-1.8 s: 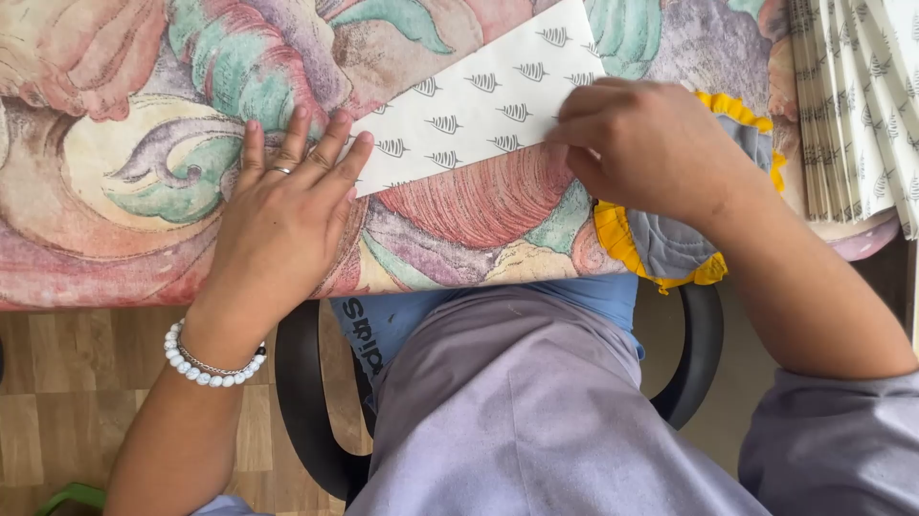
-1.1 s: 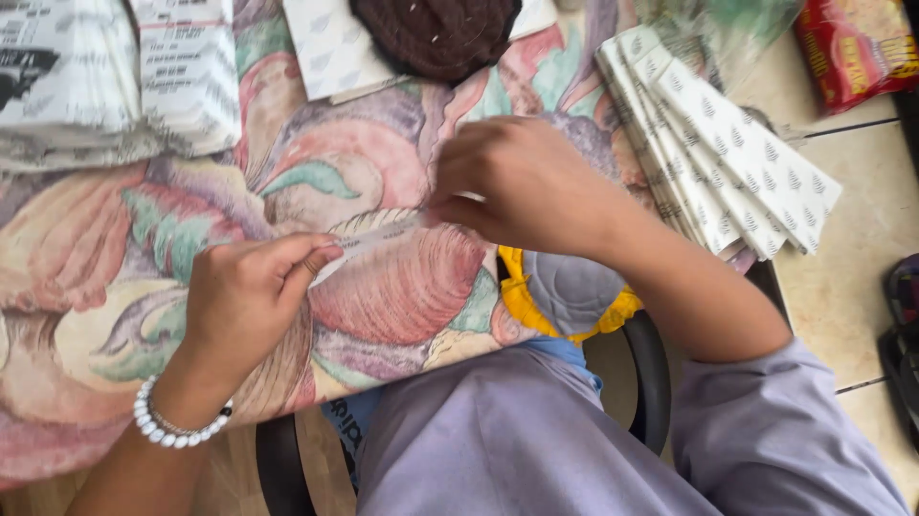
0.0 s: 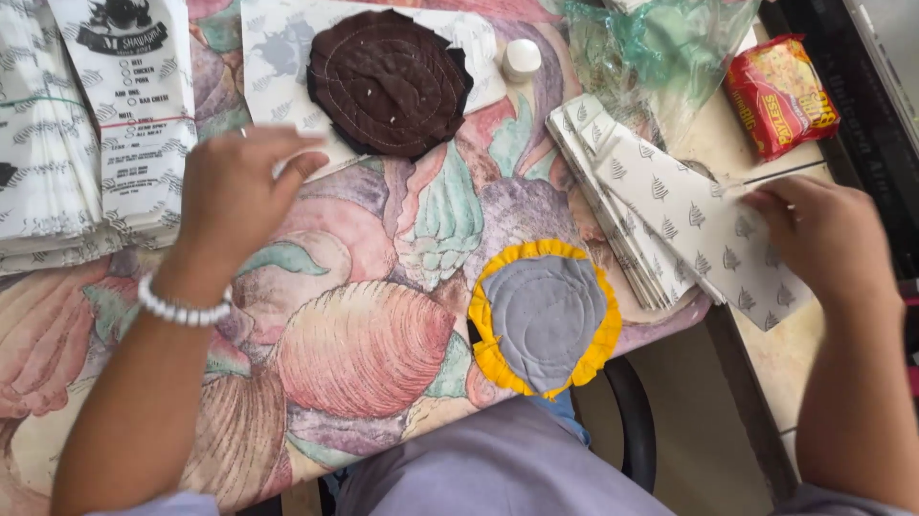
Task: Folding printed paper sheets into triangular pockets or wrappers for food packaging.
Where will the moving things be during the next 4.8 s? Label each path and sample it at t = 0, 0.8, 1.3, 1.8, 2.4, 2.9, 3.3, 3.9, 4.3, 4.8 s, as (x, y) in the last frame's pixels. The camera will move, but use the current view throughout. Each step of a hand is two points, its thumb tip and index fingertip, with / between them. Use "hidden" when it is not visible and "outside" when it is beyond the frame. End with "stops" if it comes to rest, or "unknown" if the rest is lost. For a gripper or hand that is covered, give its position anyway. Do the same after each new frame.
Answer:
folded printed paper wrapper: (707, 236) (683, 245) stops
printed paper sheet with logo: (294, 79) (281, 81) (281, 96) (294, 97) (281, 105) (276, 108) (287, 118) (160, 166) (163, 257) (212, 286)
left hand: (322, 153)/(325, 143) (298, 145)/(252, 108) (296, 148)/(287, 147) (293, 150)/(241, 99) (296, 145)/(276, 144) (203, 104)/(183, 81) (231, 72)/(264, 80) (24, 162)/(23, 132) (16, 331)/outside (78, 363)/(69, 326)
right hand: (749, 198)/(759, 200) (334, 150)/(336, 141) (318, 151)/(316, 124) (333, 106)/(340, 114) (313, 136)/(315, 129) (324, 116)/(334, 124) (320, 139)/(320, 125) (359, 119)/(354, 55) (307, 211)/(294, 161) (342, 228)/(338, 156)

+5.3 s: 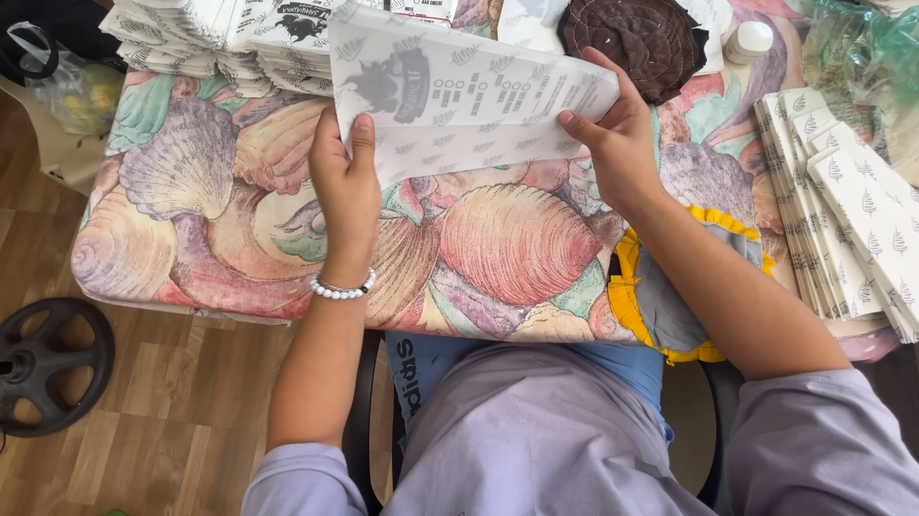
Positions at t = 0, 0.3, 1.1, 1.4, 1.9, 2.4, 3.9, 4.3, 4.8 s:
printed paper sheet with logo: (462, 100) (467, 101) (468, 107) (458, 103) (447, 104) (477, 212) stops
left hand: (363, 114)/(366, 96) (354, 120)/(364, 116) (369, 122)/(369, 115) (370, 124)/(375, 118) (368, 126)/(374, 123) (375, 211)/(358, 185) (399, 163)/(393, 160) (389, 161)/(400, 154) (392, 148)/(395, 156)
right hand: (560, 115)/(585, 53) (559, 123)/(588, 64) (562, 136)/(583, 63) (514, 60)/(528, 2) (476, 49)/(479, 50) (473, 113)/(478, 121) (460, 152)/(446, 151) (467, 154)/(439, 153) (471, 158)/(435, 159)

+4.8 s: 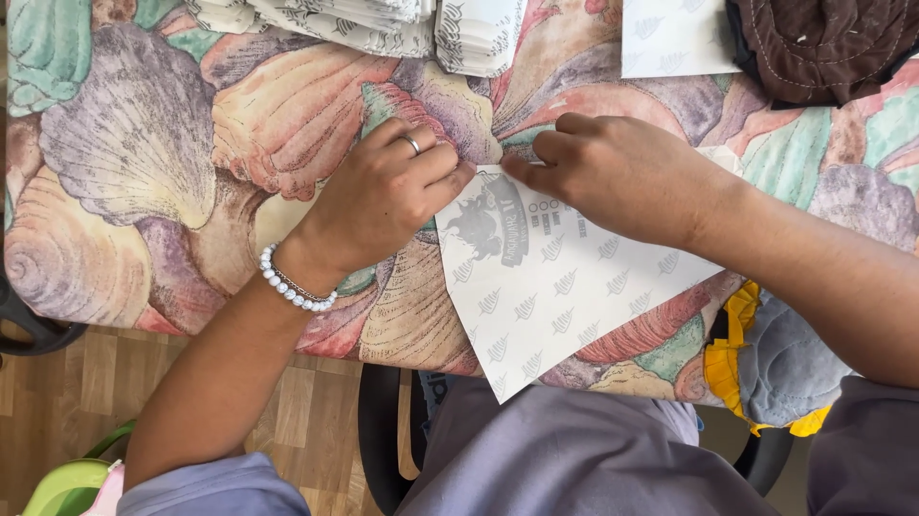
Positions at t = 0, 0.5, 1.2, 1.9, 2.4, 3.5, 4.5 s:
printed paper sheet with logo: (567, 265) (570, 263) (586, 266) (575, 265) stops
left hand: (458, 160)/(462, 170) (427, 176)/(443, 166) (506, 231)/(507, 169) (498, 238)/(530, 163) (496, 238)/(532, 165) (506, 225)/(545, 171) (505, 223)/(561, 167)
right hand: (563, 169)/(508, 160) (555, 169)/(497, 165) (596, 152)/(519, 159) (695, 172)/(616, 148) (680, 176)/(593, 163) (689, 179)/(673, 174) (711, 172)/(634, 159)

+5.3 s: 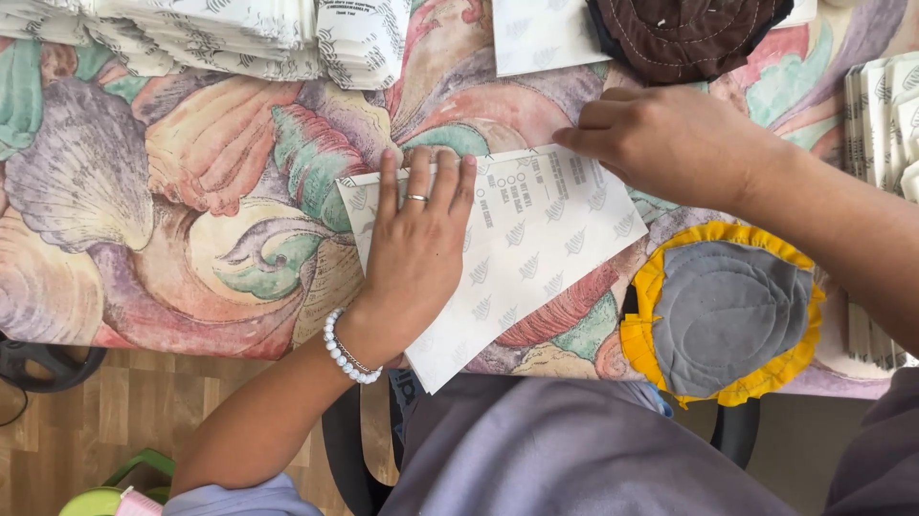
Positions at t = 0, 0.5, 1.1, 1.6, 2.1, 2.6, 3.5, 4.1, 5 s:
printed paper sheet with logo: (495, 251) (493, 251) (493, 248) (494, 247) (481, 252) (480, 254) (479, 155) (447, 233) (507, 211)
left hand: (445, 214)/(468, 158) (458, 205)/(500, 151) (458, 208)/(502, 150) (462, 206)/(496, 152) (420, 220)/(421, 170) (423, 223)/(426, 171) (373, 192)/(360, 156) (367, 382)/(349, 219) (383, 200)/(399, 191)
right hand: (611, 139)/(560, 135) (609, 154)/(549, 147) (599, 154)/(568, 147) (652, 136)/(618, 120) (560, 168)/(553, 156) (570, 157)/(555, 179) (599, 256)/(556, 91) (576, 235)/(530, 82) (477, 262)/(478, 251)

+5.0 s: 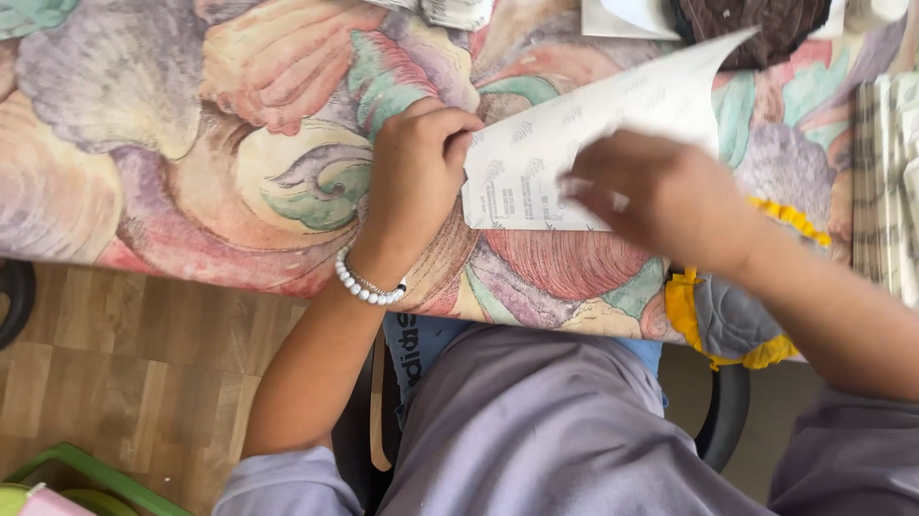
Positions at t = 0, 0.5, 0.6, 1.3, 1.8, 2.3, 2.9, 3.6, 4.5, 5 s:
printed paper sheet with logo: (596, 151) (638, 180) (637, 180) (622, 182) (620, 189) (619, 187) (620, 186) (633, 184) (616, 185) (636, 182)
left hand: (462, 135)/(480, 127) (487, 211)/(503, 208) (487, 216)/(503, 213) (491, 224)/(490, 222) (488, 222)/(488, 222) (488, 226)/(492, 221) (490, 219)/(488, 232) (473, 227)/(516, 214) (500, 216)/(517, 222) (513, 218)/(527, 212)
right hand: (561, 198)/(563, 188) (559, 248)/(553, 237) (560, 251)/(554, 240) (543, 224)/(541, 223) (566, 230)/(563, 227) (605, 230)/(599, 227) (661, 222)/(646, 221) (573, 228)/(569, 225) (640, 228)/(644, 226) (557, 186)/(546, 160)

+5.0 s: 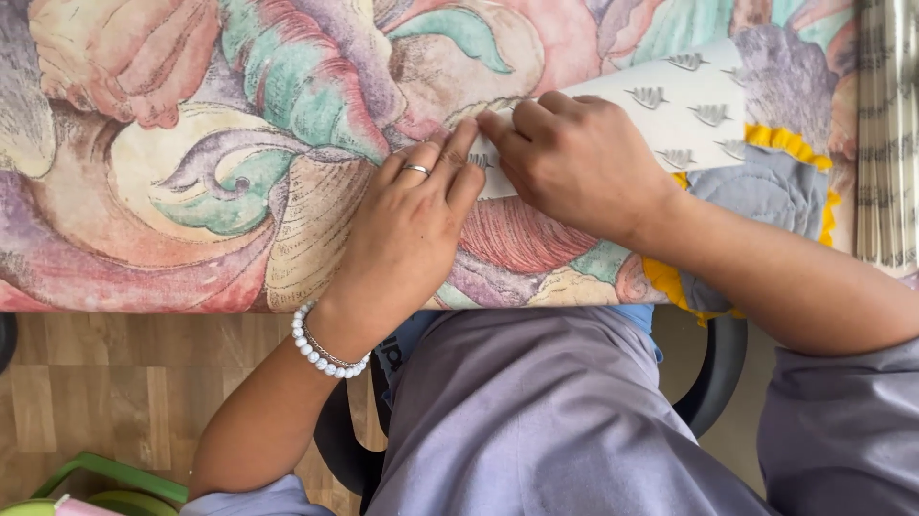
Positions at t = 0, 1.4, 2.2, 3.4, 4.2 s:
printed paper sheet with logo: (596, 129) (580, 131) (543, 122) (540, 124) (521, 129)
left hand: (454, 193)/(471, 183) (482, 192)/(513, 182) (442, 191)/(479, 170) (469, 175)/(506, 129) (478, 184)/(505, 129)
right hand: (505, 145)/(488, 115) (675, 168)/(653, 165) (642, 160)/(626, 156) (614, 167)/(600, 166) (546, 119)/(510, 82)

